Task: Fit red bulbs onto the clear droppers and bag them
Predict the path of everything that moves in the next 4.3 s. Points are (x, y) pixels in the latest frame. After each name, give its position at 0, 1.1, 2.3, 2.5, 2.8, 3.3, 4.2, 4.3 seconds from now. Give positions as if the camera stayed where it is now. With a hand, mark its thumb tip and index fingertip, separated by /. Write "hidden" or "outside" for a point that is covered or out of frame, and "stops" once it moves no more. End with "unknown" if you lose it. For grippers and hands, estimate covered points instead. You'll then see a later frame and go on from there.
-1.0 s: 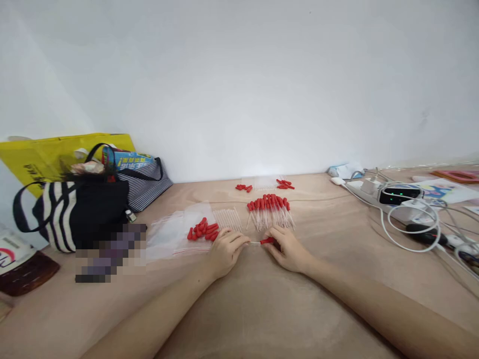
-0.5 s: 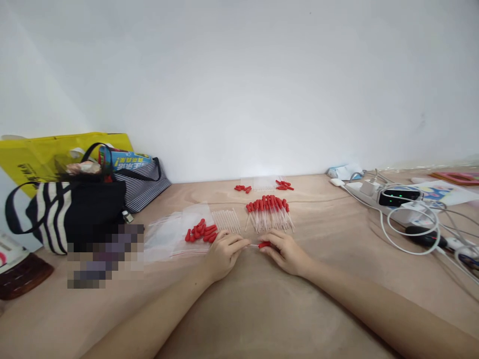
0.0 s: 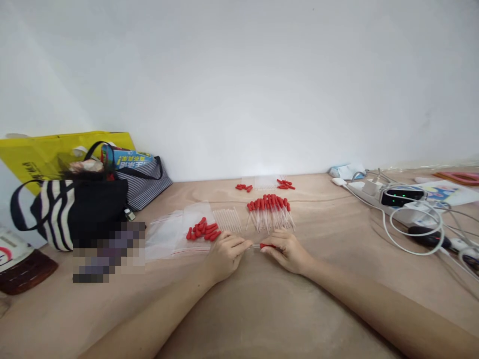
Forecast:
red rubber bulb: (265, 246) (264, 248) (271, 195) hidden hidden hidden hidden hidden
red rubber bulb: hidden hidden hidden hidden hidden hidden (225, 235) (235, 242)
left hand: (244, 247)/(255, 248) (249, 250)/(255, 251) (215, 232)/(210, 231) (220, 237)/(213, 236) (216, 235)/(212, 236) (216, 235)/(212, 236) (224, 236)/(222, 238) (233, 243)/(231, 245)
right hand: (262, 250)/(260, 251) (259, 253)/(257, 251) (266, 196)/(273, 188) (265, 196)/(270, 192) (244, 220)/(247, 219) (244, 218)/(246, 220) (243, 214)/(246, 217) (256, 223)/(258, 225)

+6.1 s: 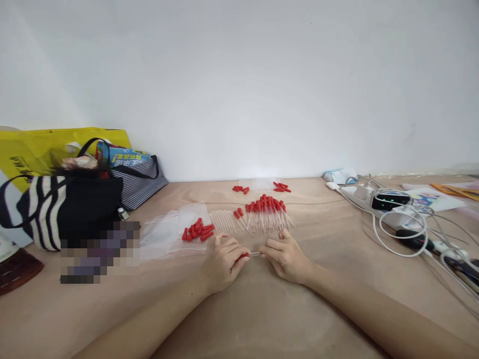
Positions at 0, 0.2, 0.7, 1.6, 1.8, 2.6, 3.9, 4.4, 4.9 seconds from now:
red rubber bulb: (244, 256) (245, 256) (244, 252) (280, 206) hidden hidden hidden hidden hidden
red rubber bulb: hidden hidden hidden hidden hidden hidden (219, 224) (245, 242) (244, 242)
clear dropper tube: hidden hidden hidden hidden hidden hidden (268, 233) (260, 242) (257, 242)
left hand: (247, 255)/(249, 258) (248, 257)/(250, 260) (246, 253)/(249, 254) (215, 236)/(210, 225) (214, 235)/(206, 222) (226, 233)/(227, 222) (219, 224)/(219, 224) (240, 244)/(249, 241) (244, 244)/(249, 246)
right hand: (265, 253)/(260, 256) (264, 253)/(259, 257) (258, 254)/(256, 256) (278, 209)/(281, 209) (264, 212)/(264, 213) (245, 216)/(247, 220) (275, 238)/(271, 237) (270, 243)/(264, 244) (266, 244)/(259, 246)

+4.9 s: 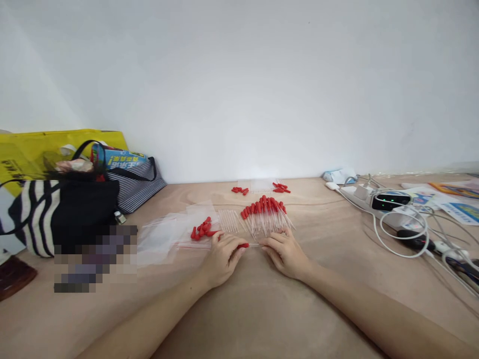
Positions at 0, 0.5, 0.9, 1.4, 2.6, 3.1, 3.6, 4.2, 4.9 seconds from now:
red rubber bulb: (244, 245) (243, 250) (244, 257) (244, 259) hidden hidden hidden hidden hidden
clear dropper tube: (257, 245) (255, 250) (255, 255) (253, 258) hidden hidden hidden hidden hidden
red rubber bulb: hidden hidden hidden hidden hidden (219, 239) (222, 241) (223, 243) (237, 242)
left hand: (244, 248)/(249, 249) (246, 250)/(247, 255) (247, 258)/(248, 262) (248, 260)/(249, 264) (224, 241)/(213, 240) (222, 239)/(217, 242) (226, 241)/(227, 240) (227, 242)/(228, 243) (236, 243)/(242, 244)
right hand: (266, 247)/(260, 249) (265, 253)/(256, 251) (266, 254)/(260, 258) (259, 257)/(255, 262) (257, 216)/(256, 215) (241, 218)/(244, 221) (240, 219)/(240, 218) (241, 219)/(240, 221) (274, 245)/(264, 243)

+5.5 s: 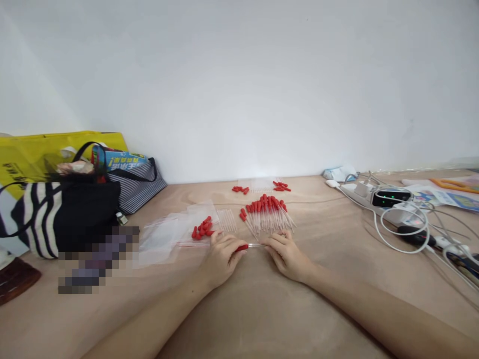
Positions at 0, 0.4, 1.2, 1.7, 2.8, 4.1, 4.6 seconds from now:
red rubber bulb: (242, 247) (242, 252) (245, 257) (244, 257) (273, 203) hidden hidden
clear dropper tube: (256, 245) (255, 251) (255, 257) (253, 255) hidden hidden hidden
red rubber bulb: hidden hidden hidden hidden hidden (223, 235) (242, 241)
left hand: (244, 249)/(247, 249) (248, 252)/(247, 256) (251, 258)/(248, 262) (251, 255)/(249, 261) (218, 235)/(216, 227) (223, 236)/(225, 237) (237, 244)/(247, 240)
right hand: (268, 248)/(257, 246) (265, 252)/(255, 252) (261, 256)/(259, 265) (259, 255)/(254, 261) (273, 214)/(269, 207) (243, 229)/(246, 232) (278, 243)/(263, 238)

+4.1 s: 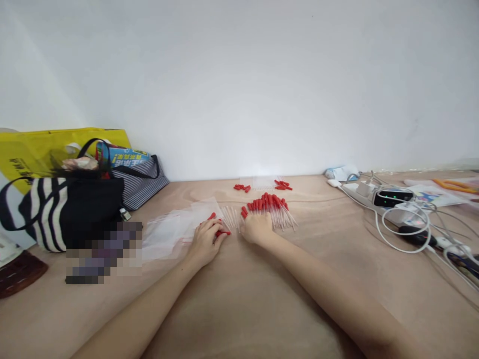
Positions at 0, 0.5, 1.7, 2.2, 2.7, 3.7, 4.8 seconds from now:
red rubber bulb: (225, 232) (243, 238) (243, 250) (243, 253) (243, 251) hidden hidden
clear dropper tube: hidden (262, 239) (256, 250) (256, 252) (254, 251) hidden hidden
red rubber bulb: hidden hidden hidden hidden hidden (215, 228) (249, 250)
left hand: (224, 233)/(226, 234) (239, 241)/(248, 237) (248, 251)/(248, 255) (248, 253)/(249, 257) (249, 251)/(249, 256) (221, 230)/(216, 226) (245, 251)/(247, 251)
right hand: (245, 227)/(247, 230) (279, 241)/(264, 236) (264, 251)/(260, 256) (263, 251)/(261, 258) (258, 249)/(259, 257) (252, 215)/(249, 215) (273, 231)/(269, 235)

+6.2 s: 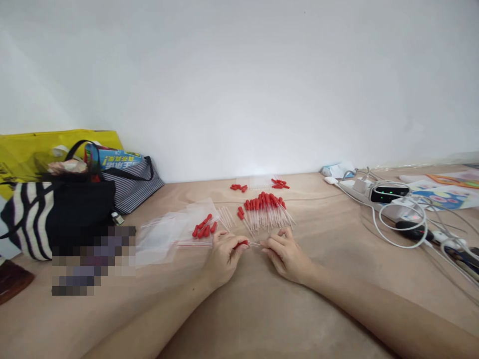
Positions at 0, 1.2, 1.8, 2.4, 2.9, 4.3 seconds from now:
red rubber bulb: (242, 243) (246, 254) hidden hidden hidden hidden
red rubber bulb: hidden hidden hidden hidden (213, 228) (242, 243)
left hand: (246, 244)/(249, 247) (250, 255)/(252, 257) (212, 232)/(211, 225) (213, 227)/(210, 228) (213, 228)/(212, 230) (242, 244)/(247, 244)
right hand: (267, 249)/(262, 252) (262, 253)/(258, 256) (259, 216)/(256, 210) (239, 218)/(240, 218) (242, 226)/(242, 230) (261, 243)/(265, 246)

